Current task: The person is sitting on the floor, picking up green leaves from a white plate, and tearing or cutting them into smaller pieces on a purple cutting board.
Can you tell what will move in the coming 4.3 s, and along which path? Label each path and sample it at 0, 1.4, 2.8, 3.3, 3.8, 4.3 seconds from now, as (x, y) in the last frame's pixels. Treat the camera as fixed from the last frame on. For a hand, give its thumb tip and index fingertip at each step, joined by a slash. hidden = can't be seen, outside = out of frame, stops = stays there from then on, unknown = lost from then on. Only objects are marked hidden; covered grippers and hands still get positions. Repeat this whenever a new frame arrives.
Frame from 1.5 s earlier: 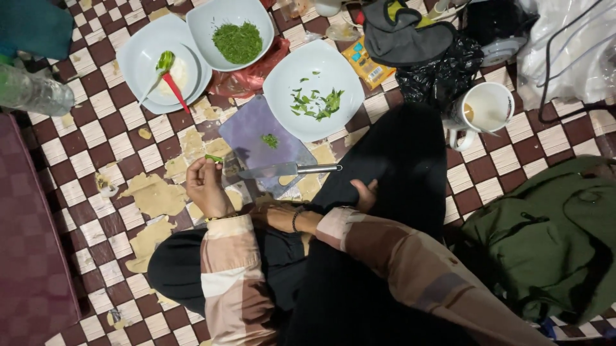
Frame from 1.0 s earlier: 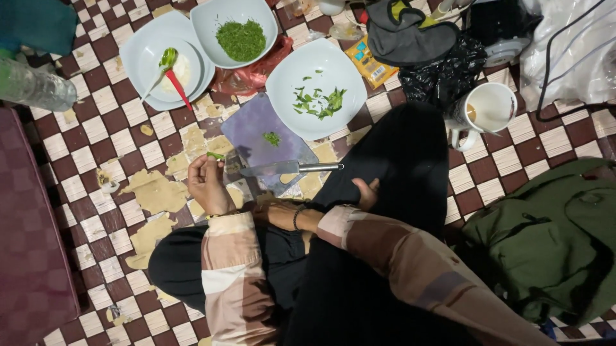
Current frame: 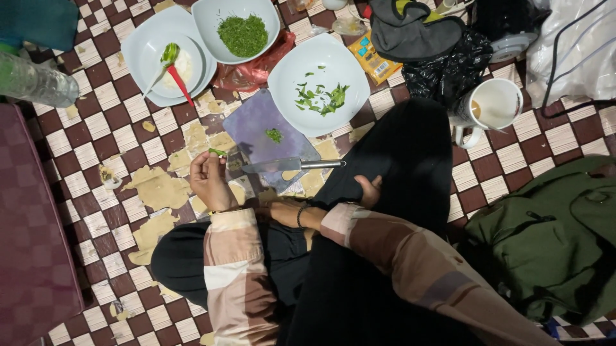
small bunch of green leaves: (218, 153) (216, 153) (260, 146) (273, 146) (276, 145) (277, 142)
left hand: (211, 153)/(207, 153) (209, 156)/(205, 156) (256, 147)/(252, 144) (271, 147)/(267, 144) (272, 147)/(269, 143) (277, 148)/(275, 143)
right hand: (252, 214)/(248, 214) (258, 226)/(255, 216) (319, 104)/(321, 104) (281, 141)/(277, 135) (279, 144)/(279, 139) (278, 147)/(280, 142)

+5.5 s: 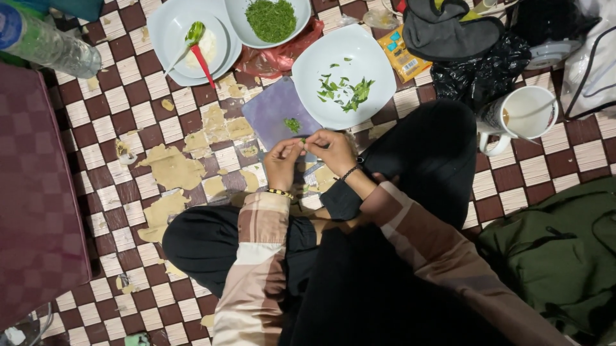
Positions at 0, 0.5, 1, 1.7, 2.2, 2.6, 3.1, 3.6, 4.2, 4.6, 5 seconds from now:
steel kitchen knife: (310, 158) (310, 158) (312, 157) (311, 157) (309, 156) (308, 136) (311, 131) (309, 138) (309, 137) (306, 142) (305, 141)
small bunch of green leaves: (302, 141) (302, 142) (275, 139) (263, 140) (254, 142) (239, 147) (253, 148) (286, 137) stops
left hand: (302, 145)/(300, 139) (303, 145)/(299, 141) (271, 139)/(266, 136) (258, 140)/(253, 139) (248, 141)/(243, 140) (233, 147)/(228, 147) (247, 147)/(242, 147) (281, 138)/(283, 135) (291, 139)/(291, 139) stops
right hand: (307, 149)/(306, 143) (308, 149)/(306, 144) (322, 153)/(317, 141) (328, 162)/(325, 141) (333, 160)/(324, 148) (320, 133)/(328, 146) (323, 133)/(326, 140) (326, 150)/(322, 140) (325, 155)/(323, 147) (320, 159)/(316, 150) (315, 155)/(320, 153)

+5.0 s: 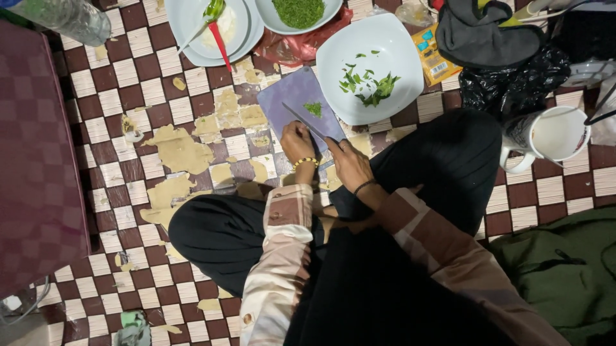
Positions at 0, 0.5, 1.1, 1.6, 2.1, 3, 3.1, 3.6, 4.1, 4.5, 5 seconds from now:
right hand: (328, 150)/(333, 147) (325, 147)/(331, 147) (325, 147)/(325, 144) (326, 150)/(322, 141) (326, 149)/(320, 139) (322, 147)/(315, 137) (323, 148)/(315, 138) (325, 151)/(317, 141) (324, 144)/(316, 134) (329, 152)/(320, 140) (321, 149)/(315, 138)

